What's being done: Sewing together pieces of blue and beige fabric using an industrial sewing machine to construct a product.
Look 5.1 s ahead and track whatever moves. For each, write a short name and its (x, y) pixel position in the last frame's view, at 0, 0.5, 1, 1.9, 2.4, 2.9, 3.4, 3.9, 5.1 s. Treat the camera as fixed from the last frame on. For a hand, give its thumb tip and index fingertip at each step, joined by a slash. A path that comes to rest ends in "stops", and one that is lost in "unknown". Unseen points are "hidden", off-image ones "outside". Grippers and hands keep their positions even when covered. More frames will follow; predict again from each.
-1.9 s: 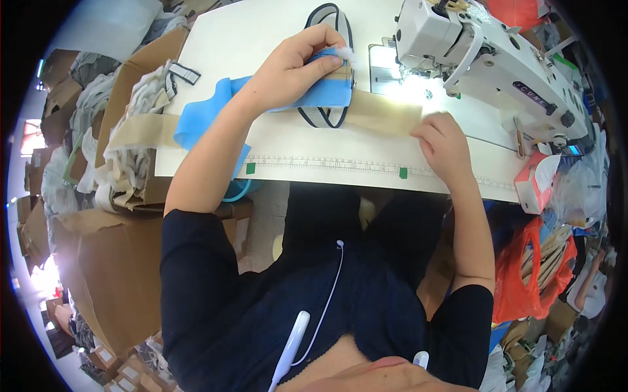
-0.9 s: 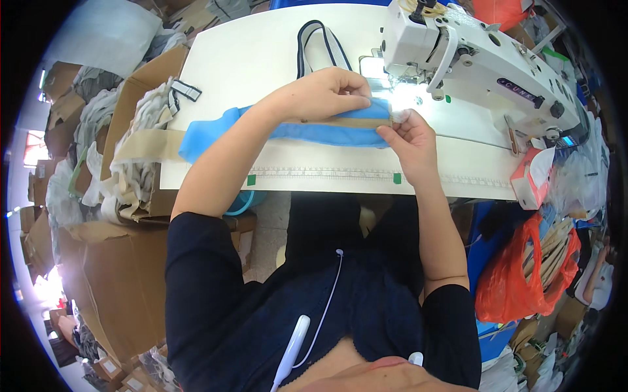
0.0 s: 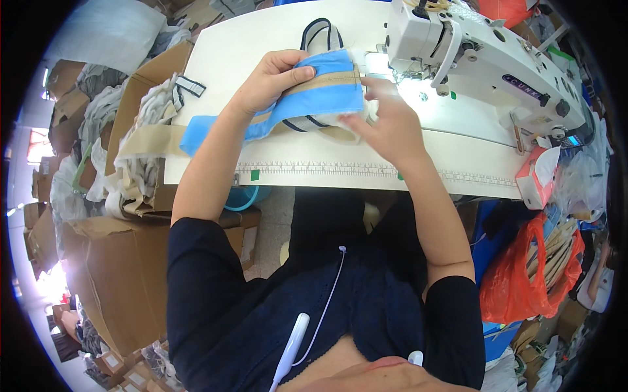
blue fabric strip with beige zipper: (285, 106) (285, 105) (264, 126) (238, 123) (273, 133) (275, 115) (272, 113) (277, 107) (292, 110)
beige padded fabric strip with striped strap: (329, 124) (324, 132) (368, 109) (344, 105) (344, 111) (317, 91) (315, 90) (319, 87) (325, 85)
left hand: (314, 73)/(321, 76) (312, 73)/(318, 75) (349, 125)/(350, 120) (311, 118)/(314, 116) (297, 109)/(301, 107) (381, 105)/(376, 100) (375, 101)/(370, 97) (377, 104)/(371, 102) (387, 131)/(395, 117)
right hand: (344, 117)/(361, 87) (406, 133)/(420, 117) (432, 137)/(437, 119) (403, 124)/(401, 116) (402, 131)/(402, 118) (404, 132)/(406, 113) (408, 131)/(406, 101) (407, 126)/(407, 122) (402, 133)/(407, 118)

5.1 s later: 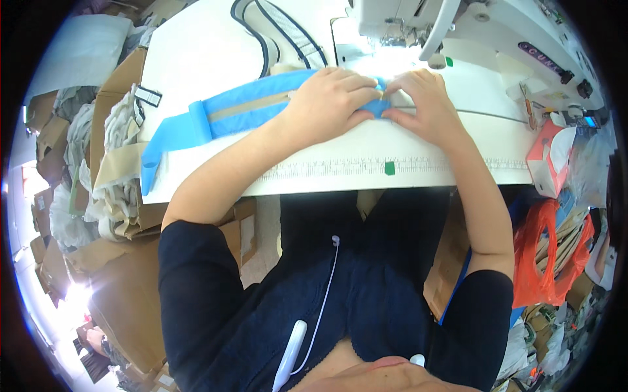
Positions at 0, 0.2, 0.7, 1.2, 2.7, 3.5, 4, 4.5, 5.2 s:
blue fabric strip with beige zipper: (250, 106) (252, 104) (253, 103) (254, 102) (240, 94) stops
left hand: (367, 113)/(376, 95) (365, 118)/(376, 99) (363, 120)/(377, 100) (364, 120)/(381, 100) (359, 80)/(350, 73) (363, 78)/(354, 73) (359, 78)/(349, 74) (357, 78)/(350, 75) (359, 78)/(355, 68)

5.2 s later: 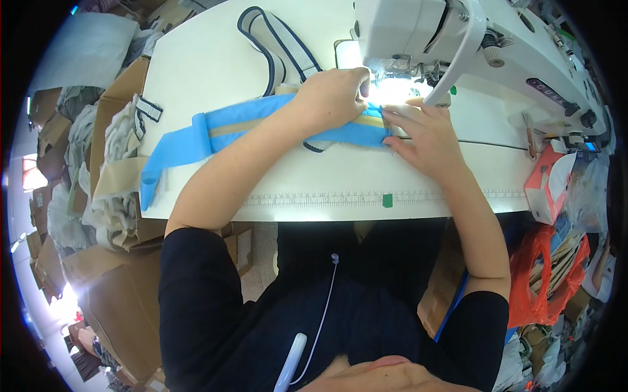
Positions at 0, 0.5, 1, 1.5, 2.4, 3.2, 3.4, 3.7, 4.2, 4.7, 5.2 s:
blue fabric strip with beige zipper: (240, 118) (248, 124) (250, 126) (251, 125) (248, 127) (247, 122) (245, 125) (237, 126) (224, 137) (213, 135) (228, 133)
beige padded fabric strip with striped strap: (286, 89) (288, 89) (289, 91) (289, 90) (293, 91) (294, 87) (300, 85) stops
left hand: (362, 104)/(358, 93) (370, 134)/(371, 125) (367, 136)/(367, 128) (368, 137)/(369, 128) (371, 137)/(374, 130) (185, 101)/(179, 83) (153, 156)/(144, 140) (137, 169)/(134, 160) (139, 137)/(144, 126) (282, 149)/(303, 142) (312, 178)/(316, 167)

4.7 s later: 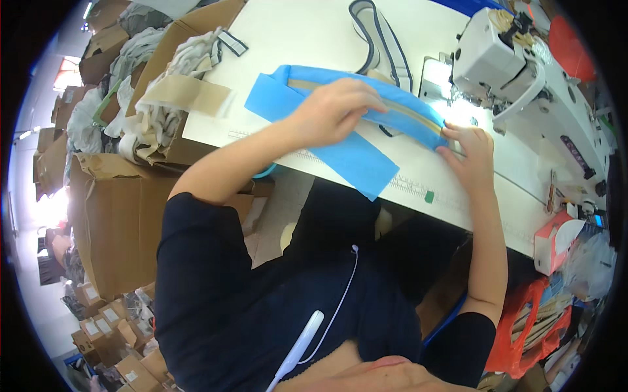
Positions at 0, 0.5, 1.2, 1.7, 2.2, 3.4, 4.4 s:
blue fabric strip with beige zipper: (299, 85) (310, 90) (325, 90) (345, 97) (345, 98) (342, 99) (345, 87)
left hand: (360, 120)/(382, 120) (370, 157)/(376, 149) (432, 122)/(424, 108) (428, 138)/(433, 133) (430, 142)/(438, 135) (428, 147)/(442, 135) (427, 130)/(438, 125)

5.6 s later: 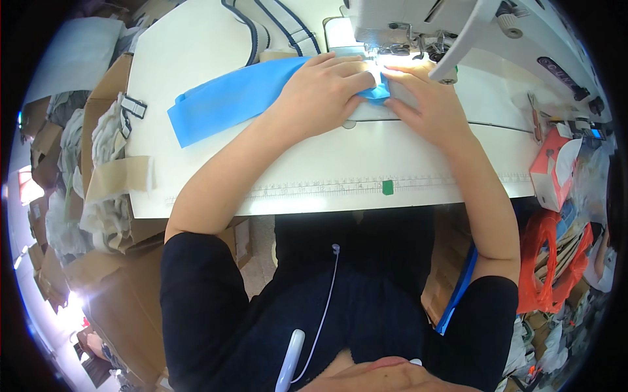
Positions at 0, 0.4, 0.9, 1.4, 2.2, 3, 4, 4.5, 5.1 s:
blue fabric strip with beige zipper: (245, 93) (243, 94) (243, 94) (244, 94) (243, 91) (244, 82) (235, 71) (239, 67) (221, 113)
beige padded fabric strip with striped strap: (278, 55) (278, 53) (276, 54) (278, 53) (277, 50) (278, 42) (272, 33) (270, 28) (251, 72)
left hand: (360, 95)/(369, 83) (366, 94)/(370, 83) (368, 101)/(369, 86) (363, 90)/(369, 82) (363, 84)/(361, 79) (364, 73)/(364, 65) (355, 51)/(351, 47) (350, 48)/(349, 31) (335, 126)/(345, 103)
right hand: (388, 101)/(386, 76) (412, 103)/(389, 95) (412, 103)/(391, 95) (408, 101)/(387, 100) (409, 104)/(386, 91) (411, 95)/(386, 82) (414, 83)/(388, 69) (411, 83)/(392, 75) (386, 106)/(379, 78)

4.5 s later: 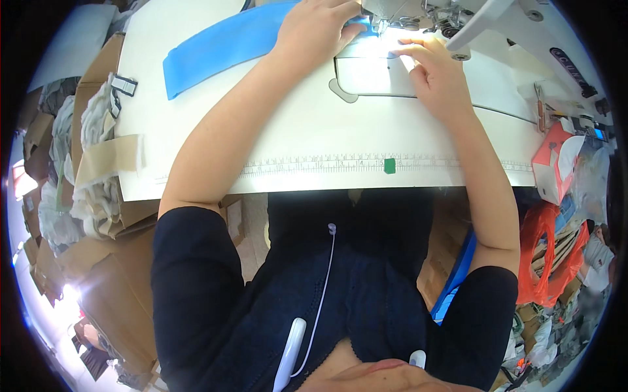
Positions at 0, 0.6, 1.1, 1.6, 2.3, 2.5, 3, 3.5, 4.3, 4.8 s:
blue fabric strip with beige zipper: (235, 41) (215, 87) (202, 135) (173, 208) hidden hidden hidden hidden (195, 82) (287, 135)
beige padded fabric strip with striped strap: (270, 2) (248, 44) (234, 102) (197, 154) hidden (84, 104) (181, 106) (192, 141) (345, 203) (376, 164)
left hand: (353, 25)/(353, 8) (335, 102)/(346, 79) (199, 60)/(172, 49) (156, 99)/(138, 62) unknown
right hand: (415, 64)/(396, 55) (388, 85)/(382, 56) (271, 234)/(242, 227) (271, 63)/(245, 35) unknown

